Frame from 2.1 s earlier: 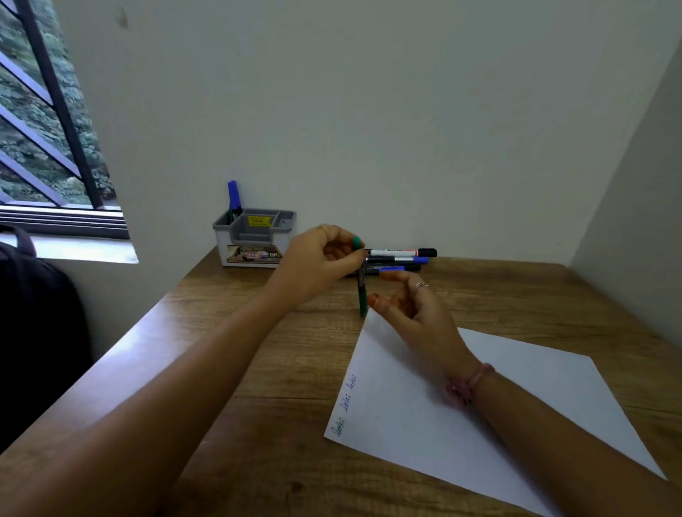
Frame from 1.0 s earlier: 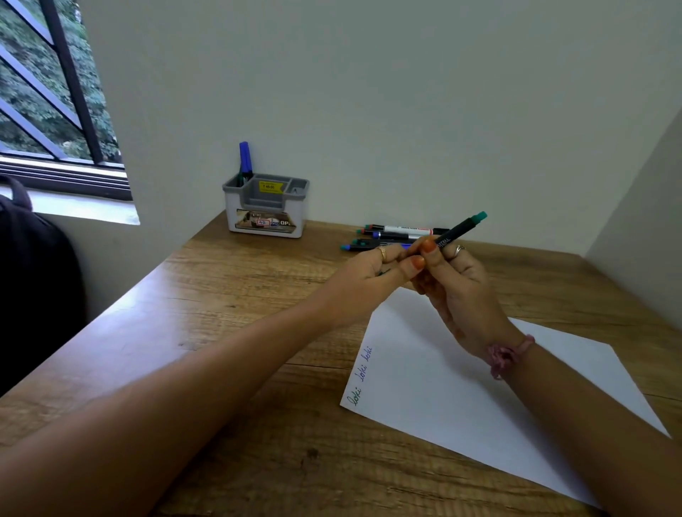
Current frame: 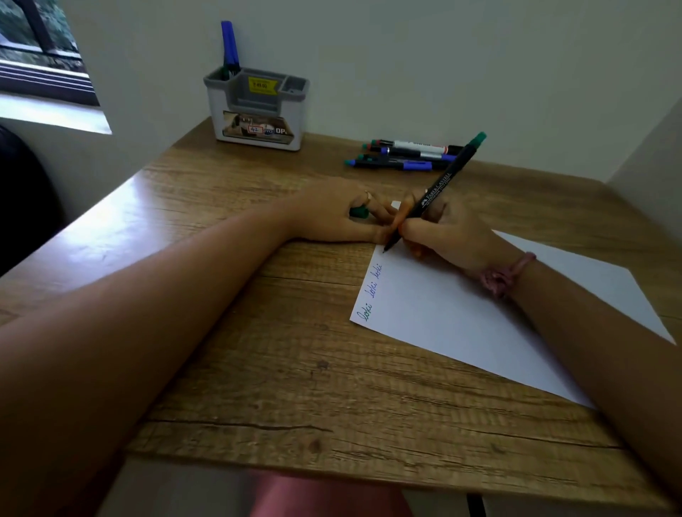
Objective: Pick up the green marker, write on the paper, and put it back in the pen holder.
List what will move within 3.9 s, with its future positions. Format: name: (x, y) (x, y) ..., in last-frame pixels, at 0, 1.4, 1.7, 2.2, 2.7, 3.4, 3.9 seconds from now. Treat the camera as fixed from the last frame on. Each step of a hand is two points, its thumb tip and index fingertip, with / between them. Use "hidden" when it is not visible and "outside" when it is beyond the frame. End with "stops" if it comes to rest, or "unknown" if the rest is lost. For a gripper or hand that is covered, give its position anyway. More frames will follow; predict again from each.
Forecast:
green marker: (435, 192) (432, 193) (433, 190) (436, 189) (447, 182) (437, 193) (442, 170)
left hand: (392, 231)/(395, 219) (385, 225)/(388, 218) (384, 225)/(389, 220) (386, 224)/(395, 214) (385, 224)/(392, 215) (390, 222)/(392, 202) (399, 185)/(397, 166)
right hand: (394, 229)/(390, 230) (392, 224)/(391, 228) (391, 223)/(390, 226) (393, 220)/(393, 226) (400, 209)/(401, 217) (397, 197)/(397, 194) (462, 164)/(420, 153)

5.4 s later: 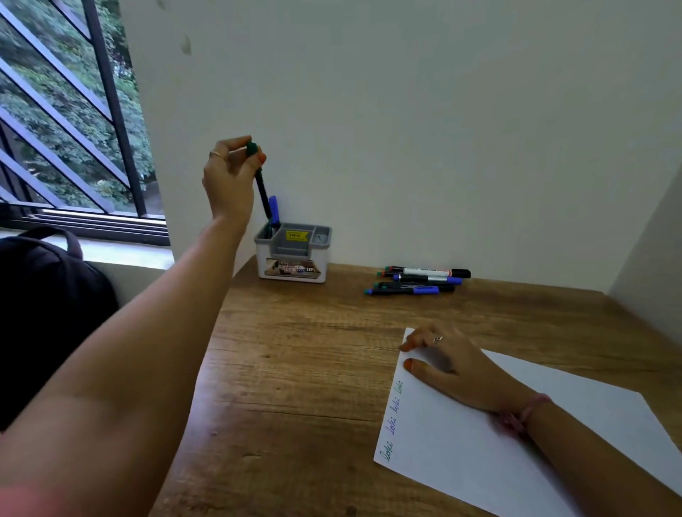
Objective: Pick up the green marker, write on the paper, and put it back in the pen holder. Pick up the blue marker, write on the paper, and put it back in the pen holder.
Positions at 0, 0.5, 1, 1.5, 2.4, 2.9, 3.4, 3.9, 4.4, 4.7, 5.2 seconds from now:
green marker: (262, 192) (268, 222) (273, 221) stops
blue marker: (402, 291) (402, 291) (402, 291) (400, 291) (439, 317) (470, 300) (488, 293) (465, 346) (439, 333) stops
left hand: (259, 158)/(248, 144) (271, 207)/(264, 197) (300, 208)/(296, 205) (384, 290)/(376, 278) (443, 294)/(447, 264) (461, 310)/(451, 344) (456, 310)/(456, 334) (414, 355)/(417, 337) (405, 350)/(389, 357) (406, 348)/(409, 341) (402, 345)/(404, 336)
right hand: (407, 362)/(399, 347) (410, 360)/(399, 344) (409, 361)/(399, 345) (409, 361)/(399, 345) (414, 324)/(422, 322) (444, 308)/(435, 313) (468, 292)/(457, 296) (431, 349)/(416, 356) (409, 364)/(404, 363) (407, 365)/(407, 369) (405, 365)/(401, 369)

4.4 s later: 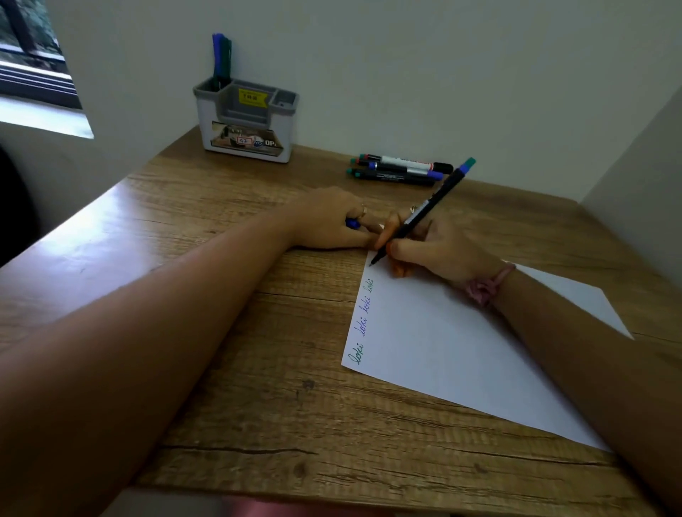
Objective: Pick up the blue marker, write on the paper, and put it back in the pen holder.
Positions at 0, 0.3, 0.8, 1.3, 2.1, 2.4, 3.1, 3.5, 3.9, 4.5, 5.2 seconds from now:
blue marker: (423, 211) (422, 212) (418, 213) (423, 210) (424, 206) (423, 208) (446, 208) (420, 217) (417, 200) (388, 186) (389, 186)
left hand: (378, 235)/(360, 239) (380, 232)/(383, 228) (376, 230)/(378, 223) (380, 230)/(379, 226) (381, 230)/(380, 222) (381, 231)/(382, 222) (383, 234)/(369, 218) (383, 236)/(360, 226) (375, 173)/(376, 147) (351, 130)/(347, 131) (369, 148)/(365, 129)
right hand: (383, 246)/(379, 243) (381, 247)/(382, 249) (378, 247)/(374, 251) (378, 248)/(380, 248) (382, 240)/(384, 244) (379, 240)/(385, 242) (415, 199)/(392, 199) (386, 213)/(397, 210) (433, 187)/(396, 183) (398, 197)/(387, 202) (403, 193)/(382, 208)

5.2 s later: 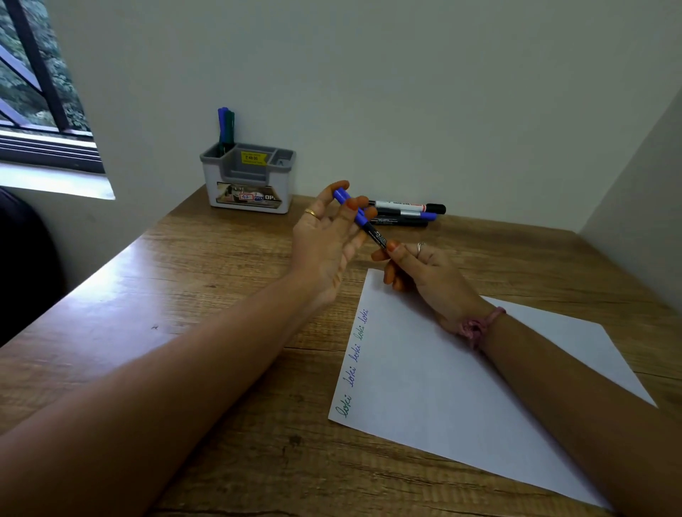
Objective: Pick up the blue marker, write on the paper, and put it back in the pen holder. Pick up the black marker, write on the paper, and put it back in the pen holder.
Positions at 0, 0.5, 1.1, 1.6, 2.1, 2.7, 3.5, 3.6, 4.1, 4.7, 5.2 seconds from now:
blue marker: (375, 236) (303, 194) (190, 80) (220, 135) stops
black marker: (393, 221) (393, 221) (393, 221) (393, 221) (393, 221) (384, 226) (412, 225) (424, 225) (432, 215) (431, 263) (408, 266)
white sheet of paper: (481, 378) (481, 378) (481, 378) (481, 378) (481, 378) (481, 378) (481, 378) (481, 378) (481, 378) (483, 385) (486, 409)
left hand: (354, 203)/(351, 186) (287, 162)/(276, 155) (178, 43)/(158, 35) (223, 120)/(208, 109) (278, 132)/(276, 123) (368, 220)/(364, 214) (400, 230)/(392, 225) (396, 233)/(396, 246) (414, 218)/(408, 257) (376, 291)/(379, 278) (374, 303)/(374, 294)
right hand: (390, 241)/(371, 256) (361, 285)/(354, 279) (360, 281)/(350, 275) (360, 280)/(351, 276) (361, 281)/(353, 275) (362, 283)/(354, 275) (394, 232)/(389, 233) (399, 240)/(394, 236) (414, 220)/(402, 223) (397, 278)/(383, 292) (375, 302)/(373, 303)

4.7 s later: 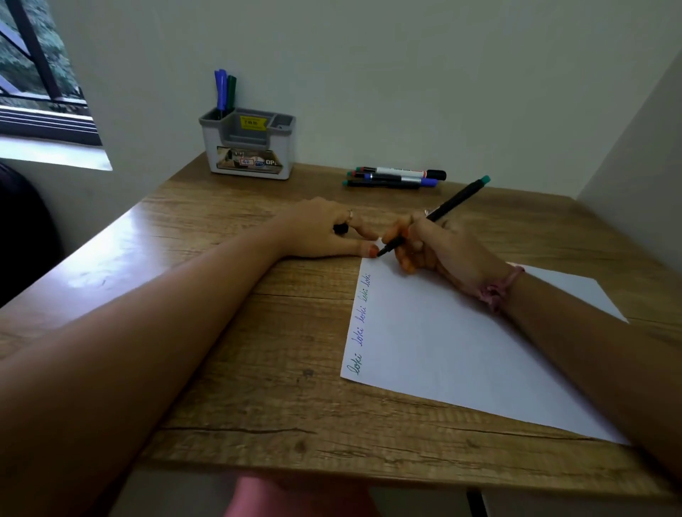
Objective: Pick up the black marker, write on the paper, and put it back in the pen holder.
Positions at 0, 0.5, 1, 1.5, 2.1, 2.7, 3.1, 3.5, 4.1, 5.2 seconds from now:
black marker: (435, 215) (410, 223) (407, 224) (407, 221) (409, 219) (411, 216) (410, 216) (444, 202) (408, 211) (359, 140)
white sheet of paper: (483, 333) (487, 353) stops
left hand: (380, 246)/(383, 235) (378, 257)/(378, 249) (374, 247)/(371, 244) (375, 248)/(374, 244) (377, 247)/(376, 244) (377, 247)/(378, 242) (348, 200)/(372, 204) (358, 224)/(374, 208) (369, 216)/(370, 196) (342, 124)/(310, 93)
right hand: (402, 230)/(388, 242) (379, 255)/(378, 256) (378, 255)/(377, 257) (378, 253)/(378, 254) (376, 251)/(379, 253) (379, 248)/(382, 249) (376, 246)/(380, 251) (404, 204)/(394, 203) (386, 209)/(391, 209) (383, 208)/(387, 191)

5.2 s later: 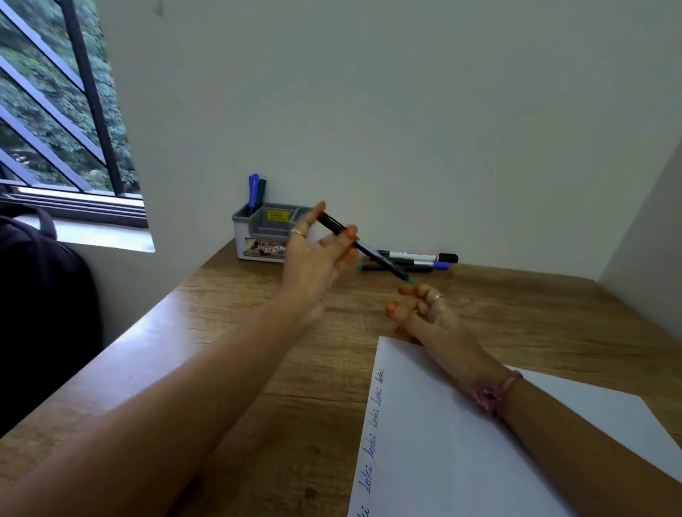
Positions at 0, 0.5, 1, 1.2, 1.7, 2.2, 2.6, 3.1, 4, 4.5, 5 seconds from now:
black marker: (365, 249) (295, 185) (302, 203) stops
black marker: (395, 269) (395, 269) (395, 269) (395, 269) (395, 269) (398, 266) (392, 268) (442, 283) (444, 276) (459, 272) (437, 304)
left hand: (351, 232)/(325, 205) (290, 171)/(286, 133) (299, 199)/(292, 165) (297, 195)/(289, 165) (371, 238)/(367, 236) (377, 263)/(380, 252) (398, 234)/(401, 218) (435, 292)/(424, 322) (424, 282)/(406, 328) (408, 290)/(375, 326) (391, 339)/(371, 319)
right hand: (391, 307)/(395, 288) (386, 322)/(385, 301) (385, 324)/(384, 304) (386, 323)/(384, 305) (386, 323)/(385, 306) (389, 318)/(387, 303) (401, 297)/(406, 277) (414, 295)/(410, 297) (420, 285)/(411, 298) (438, 271)/(426, 280) (408, 320)/(401, 319)

